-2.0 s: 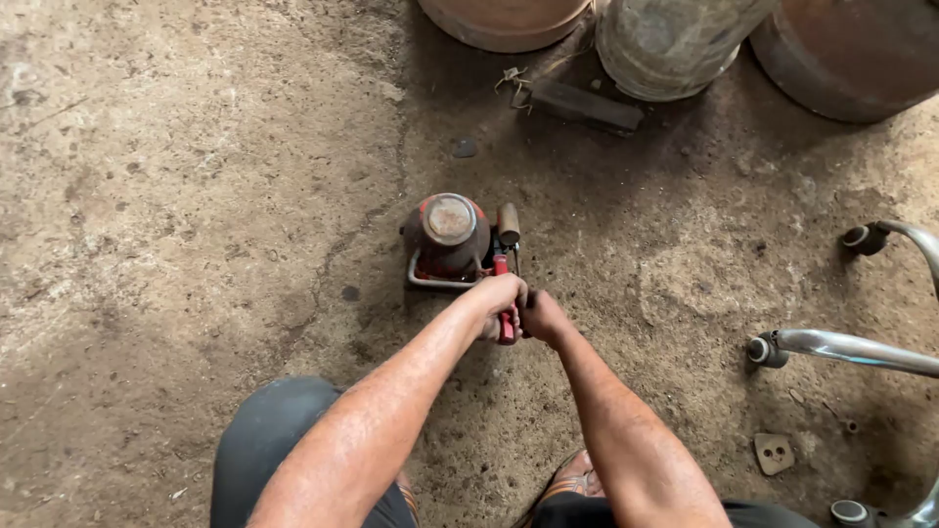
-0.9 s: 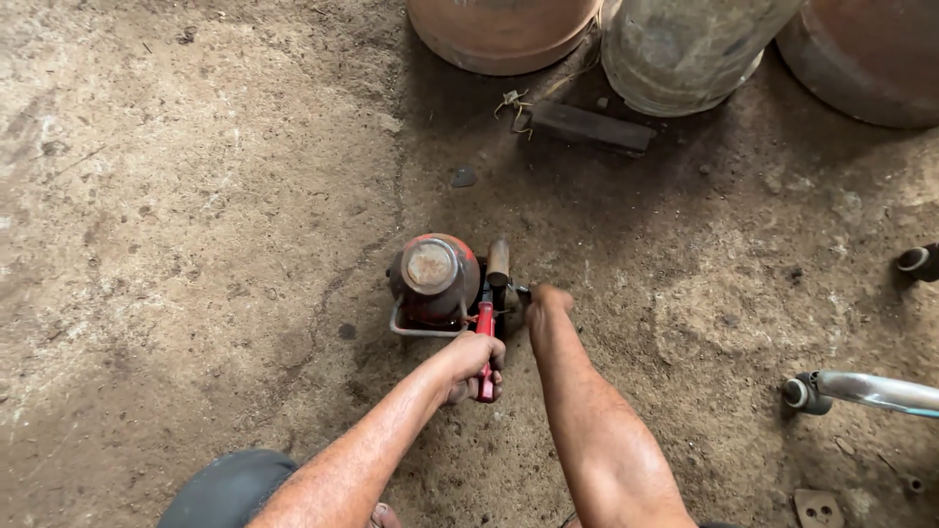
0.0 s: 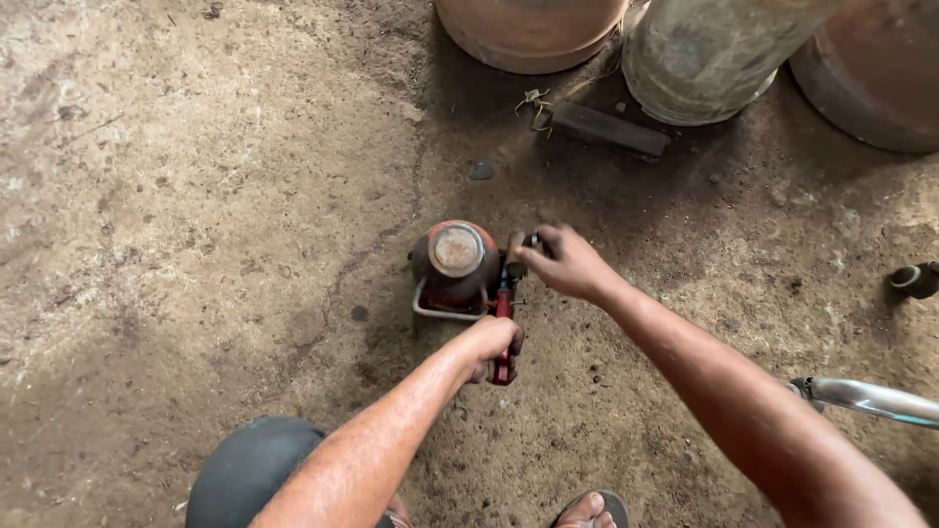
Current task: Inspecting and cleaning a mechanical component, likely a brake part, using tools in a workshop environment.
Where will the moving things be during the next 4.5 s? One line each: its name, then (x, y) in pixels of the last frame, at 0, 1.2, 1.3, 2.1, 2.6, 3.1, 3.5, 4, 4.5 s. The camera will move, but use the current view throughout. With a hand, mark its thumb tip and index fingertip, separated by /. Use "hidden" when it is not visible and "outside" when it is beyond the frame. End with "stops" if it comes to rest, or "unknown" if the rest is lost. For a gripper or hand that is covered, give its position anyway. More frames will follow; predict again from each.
red-handled pliers: (503, 326) (494, 335) (494, 333) (488, 319) (494, 335) (483, 326) (489, 325) (485, 332) (484, 322)
silver open-end wrench: (531, 245) (524, 273) (522, 268) (511, 291) (524, 289) (511, 255) (526, 287) (517, 230) (520, 291)
left hand: (518, 348)/(513, 337) (508, 355)/(502, 346) (510, 357)/(503, 347) (507, 339)/(504, 333) (508, 359)/(502, 348) (500, 347)/(494, 339) (504, 346)/(500, 337) (500, 355)/(493, 345) (503, 340)/(498, 332)
right hand: (525, 249)/(538, 244) (533, 279)/(528, 272) (526, 270)/(517, 260) (508, 347)/(508, 332) (531, 286)/(530, 280) (528, 228)/(514, 246) (522, 312)/(519, 315) (535, 195)/(513, 225) (529, 328)/(521, 326)

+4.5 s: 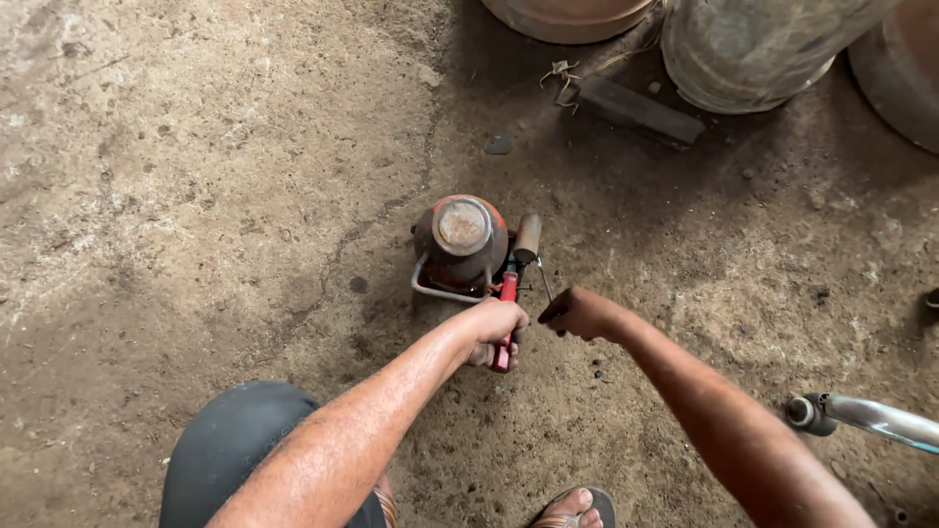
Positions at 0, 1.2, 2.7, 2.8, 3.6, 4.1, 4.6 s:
silver open-end wrench: (546, 287) (550, 282) (554, 226) (558, 224) (554, 208) (553, 207) (558, 222)
right hand: (549, 325)/(540, 322) (549, 283)/(537, 298) (546, 221)/(551, 240) (551, 216)/(554, 235) (546, 203)/(557, 213) (548, 204)/(558, 216) (550, 211)/(555, 229)

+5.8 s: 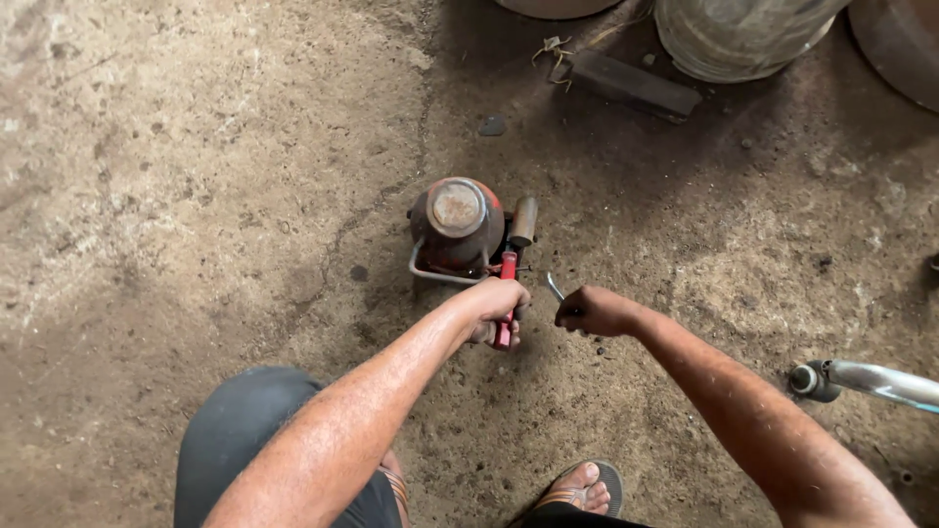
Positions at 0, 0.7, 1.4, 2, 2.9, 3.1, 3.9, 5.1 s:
red-handled pliers: (506, 293) (518, 290) (551, 288) (503, 318) stops
silver open-end wrench: (558, 293) (583, 352) (583, 352) (583, 352) (583, 352) (583, 352) (583, 352) (569, 342)
left hand: (525, 309)/(518, 303) (534, 314)/(527, 310) (537, 296)/(533, 302) (514, 338)/(509, 338) (509, 348)/(501, 343) (512, 349)/(505, 344) (513, 350)/(507, 345) (515, 341)/(512, 338)
right hand: (560, 319)/(558, 319) (558, 229)/(561, 262) (587, 265)/(585, 279) (547, 273)/(542, 279) (539, 276)/(539, 282) (540, 284)/(542, 290) (555, 297)/(549, 294) (575, 339)/(575, 343)

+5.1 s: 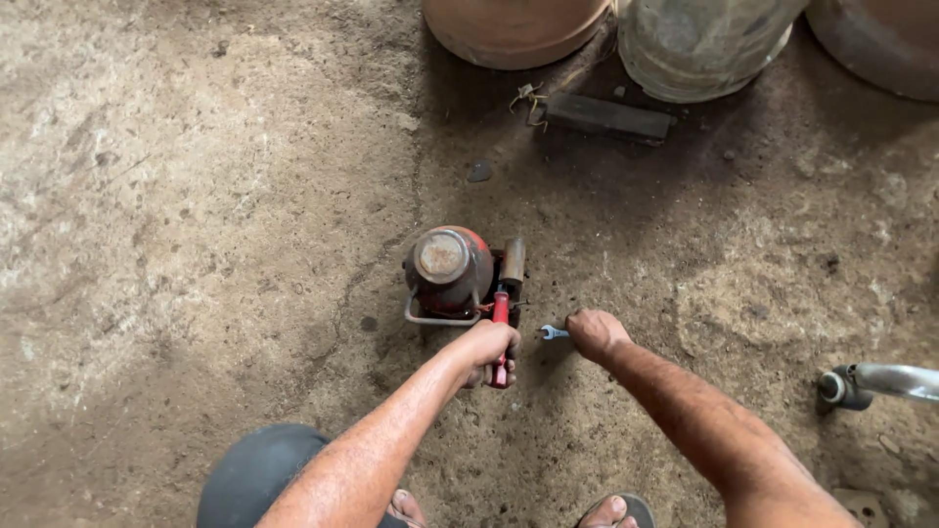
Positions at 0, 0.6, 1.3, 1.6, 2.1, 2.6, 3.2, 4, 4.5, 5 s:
red-handled pliers: (500, 330) (499, 327) (498, 327) (492, 325) (495, 324) (491, 327) (485, 329) (506, 335) (508, 340) (507, 354)
silver open-end wrench: (566, 333) (566, 337) (550, 271) (542, 269) (536, 259) (523, 260) (514, 261) (526, 297) (543, 300) (539, 261)
left hand: (516, 347)/(513, 345) (517, 342)/(512, 340) (515, 346)/(509, 343) (507, 344)/(502, 339) (510, 346)/(506, 339) (506, 347)/(501, 342) (499, 348)/(495, 343) (524, 345)/(523, 344) (525, 355)/(522, 352) (522, 369)/(518, 363)
right hand: (580, 331)/(582, 335) (585, 333)/(582, 333) (561, 256)/(563, 268) (551, 256)/(550, 263) (543, 242)/(546, 252) (532, 243)/(538, 253) (524, 245)/(530, 249) (534, 332)/(529, 297) (551, 328)/(558, 311) (545, 231)/(554, 221)

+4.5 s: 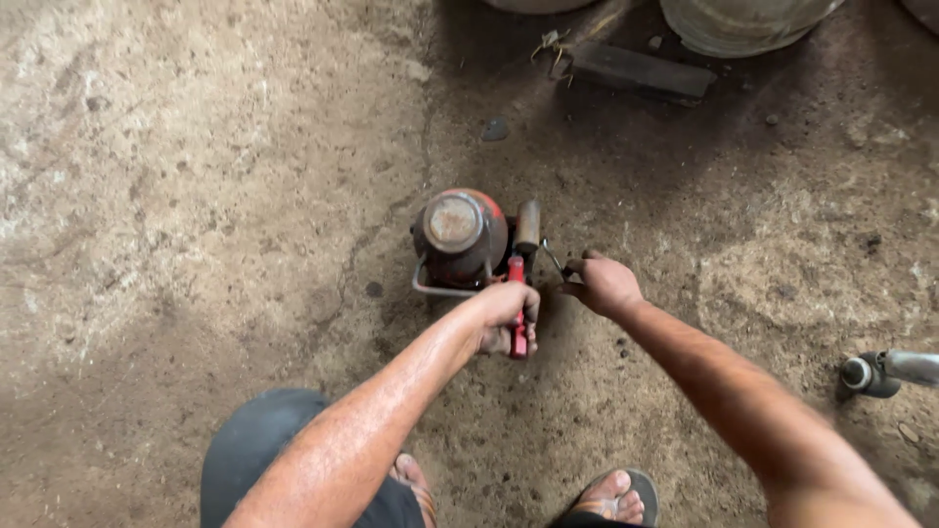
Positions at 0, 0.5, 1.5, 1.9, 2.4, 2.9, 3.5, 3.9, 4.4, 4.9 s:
silver open-end wrench: (556, 261) (555, 220) (558, 252) (558, 214) (565, 246) (564, 263) (562, 230) (558, 244) (556, 215) (561, 181)
right hand: (561, 291)/(569, 274) (560, 191)/(570, 181) (555, 265)/(552, 279) (567, 177)/(558, 215) (555, 263)/(554, 273) (553, 289)/(558, 293) (555, 202)/(547, 228) (559, 237)/(548, 240) (554, 222)/(548, 212) (558, 230)/(553, 232)

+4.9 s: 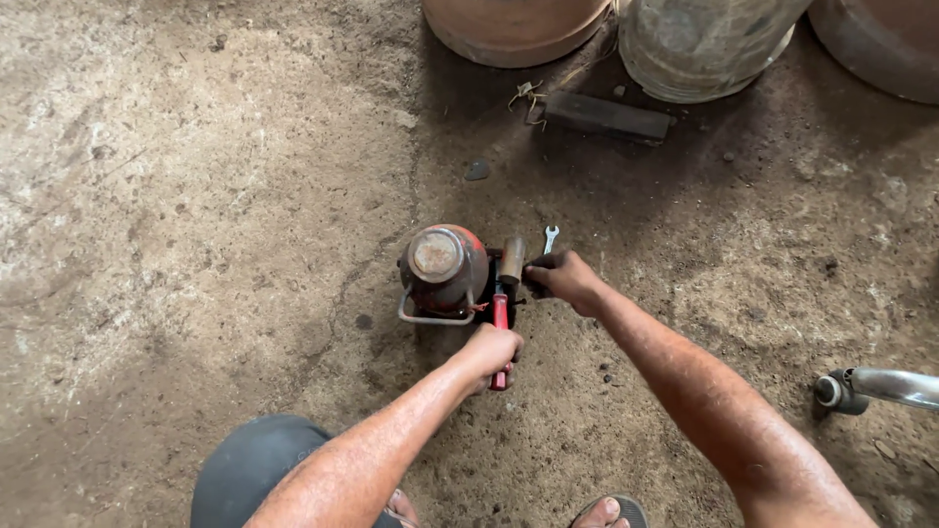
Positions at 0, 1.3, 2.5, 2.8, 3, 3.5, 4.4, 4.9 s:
red-handled pliers: (500, 333) (508, 369) (479, 431) (482, 342) (482, 364) (481, 484) stops
small dark bolt: hidden (564, 298) (584, 311) (583, 307) (588, 309) (586, 252) (622, 258) (617, 250)
left hand: (519, 349)/(511, 347) (517, 389)/(514, 391) (513, 372)/(510, 349) (526, 372)/(525, 358) (524, 372)/(521, 360) (546, 265)/(560, 276) (571, 255)/(578, 257) (574, 242)/(584, 234)
right hand: (530, 268)/(527, 271) (568, 295)/(569, 295) (576, 315)/(590, 308) (584, 309)/(591, 308) (585, 314)/(592, 311) (568, 270)/(579, 259) (607, 283)/(604, 254) (618, 269)/(623, 241)

